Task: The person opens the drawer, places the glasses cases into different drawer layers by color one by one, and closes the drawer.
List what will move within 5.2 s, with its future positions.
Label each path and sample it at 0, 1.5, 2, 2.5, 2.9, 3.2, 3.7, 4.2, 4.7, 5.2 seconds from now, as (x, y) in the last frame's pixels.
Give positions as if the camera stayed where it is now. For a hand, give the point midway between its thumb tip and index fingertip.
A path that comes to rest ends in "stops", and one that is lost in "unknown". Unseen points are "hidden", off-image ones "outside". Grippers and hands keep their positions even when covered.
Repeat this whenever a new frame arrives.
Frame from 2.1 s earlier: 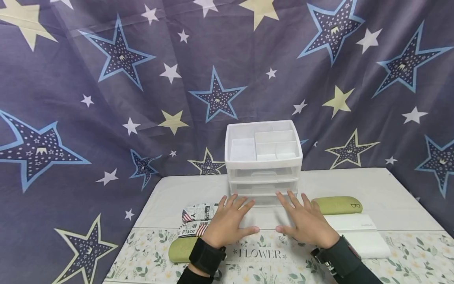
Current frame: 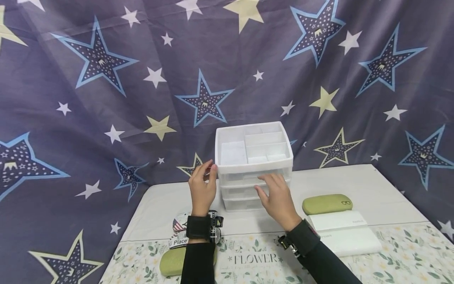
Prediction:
right hand: (248, 182) (244, 171) (242, 172) (243, 172) (243, 171) (243, 171) (242, 172) (243, 173) (243, 177) (244, 181)

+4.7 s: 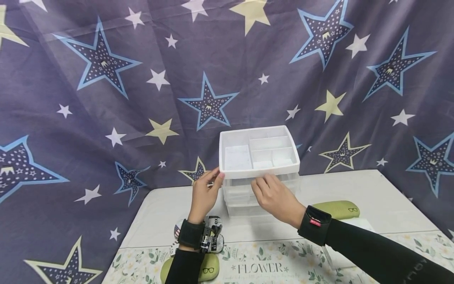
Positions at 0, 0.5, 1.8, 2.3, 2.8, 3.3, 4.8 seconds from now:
clear plastic drawer: (260, 185) (261, 189) (262, 195) (263, 199) (263, 201) stops
right hand: (249, 182) (249, 186) (253, 197) (253, 201) (253, 205) (253, 209) (261, 246)

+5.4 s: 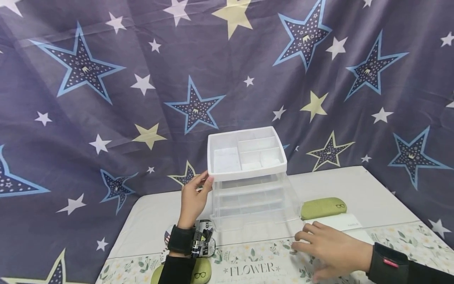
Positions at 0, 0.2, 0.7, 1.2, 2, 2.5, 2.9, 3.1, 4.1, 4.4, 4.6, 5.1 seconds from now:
white rectangular glasses case: (344, 243) (344, 243) (344, 243) (344, 243) (344, 244) (343, 243) (345, 234) (345, 224) (333, 183) (326, 175) (317, 170) (290, 174)
right hand: (291, 262) (300, 258) (314, 250) (323, 247) (324, 246) (326, 246) (329, 236) (331, 226) (321, 186) (314, 177) (306, 172) (280, 176)

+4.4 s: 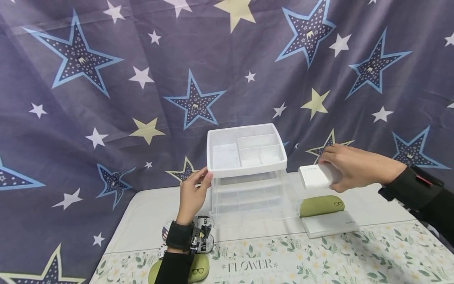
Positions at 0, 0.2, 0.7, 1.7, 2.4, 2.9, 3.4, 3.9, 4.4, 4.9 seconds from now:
white rectangular glasses case: (328, 174) (320, 169) (294, 172) (255, 179) (257, 184) (258, 190) stops
right hand: (315, 176) (307, 171) (281, 173) (243, 181) (245, 187) (246, 192) (247, 197) (258, 200) (269, 197) (266, 196)

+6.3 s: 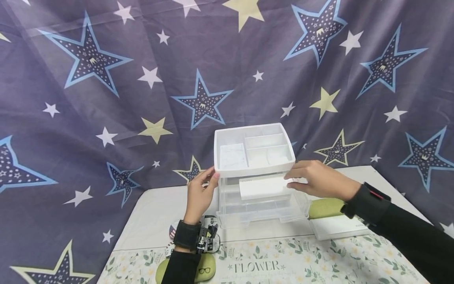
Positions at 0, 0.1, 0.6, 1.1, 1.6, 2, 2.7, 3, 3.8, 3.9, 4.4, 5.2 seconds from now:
white rectangular glasses case: (340, 226) (340, 226) (340, 226) (340, 226) (340, 226) (341, 227) (342, 229) (342, 230) (342, 214) (341, 210) (342, 197) (340, 179)
right hand: (278, 183) (284, 182) (307, 190) (312, 208) (317, 222) (321, 226) (324, 231) (325, 230) (327, 214) (327, 210) (330, 196) (328, 180)

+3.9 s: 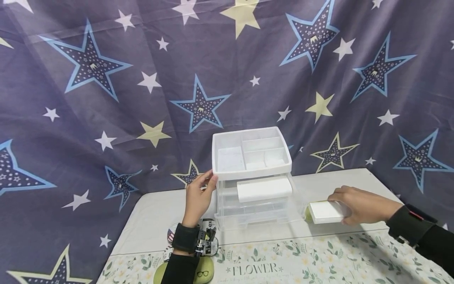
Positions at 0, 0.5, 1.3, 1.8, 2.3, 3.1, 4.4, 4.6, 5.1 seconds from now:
white rectangular glasses case: (337, 211) (337, 197) (334, 180) (318, 174) (294, 179) (273, 187) (267, 200) stops
right hand: (324, 211) (326, 198) (324, 181) (310, 176) (286, 181) (265, 188) (255, 201) (253, 202) (253, 205)

